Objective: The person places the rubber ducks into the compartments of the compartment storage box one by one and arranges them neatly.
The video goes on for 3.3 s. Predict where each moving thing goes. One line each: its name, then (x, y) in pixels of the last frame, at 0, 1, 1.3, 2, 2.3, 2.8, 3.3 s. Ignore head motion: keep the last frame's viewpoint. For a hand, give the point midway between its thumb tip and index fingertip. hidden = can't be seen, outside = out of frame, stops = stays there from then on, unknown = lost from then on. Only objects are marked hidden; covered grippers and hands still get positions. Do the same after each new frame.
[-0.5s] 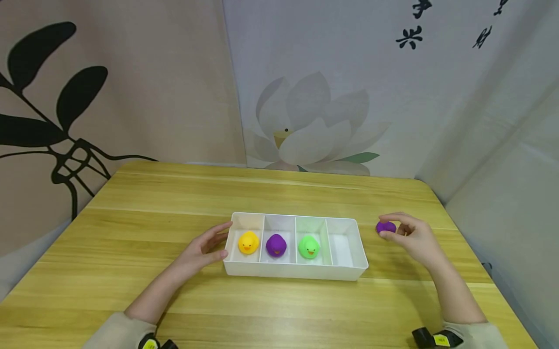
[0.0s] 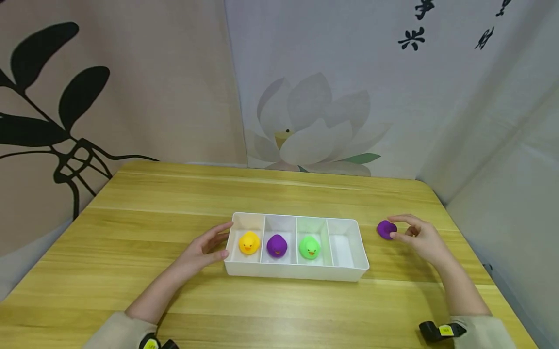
purple rubber duck: (387, 230) (387, 230) (388, 228) (379, 228) (374, 229) (357, 238) (345, 243)
right hand: (383, 226) (384, 228) (383, 227) (375, 227) (370, 229) (354, 238) (340, 243)

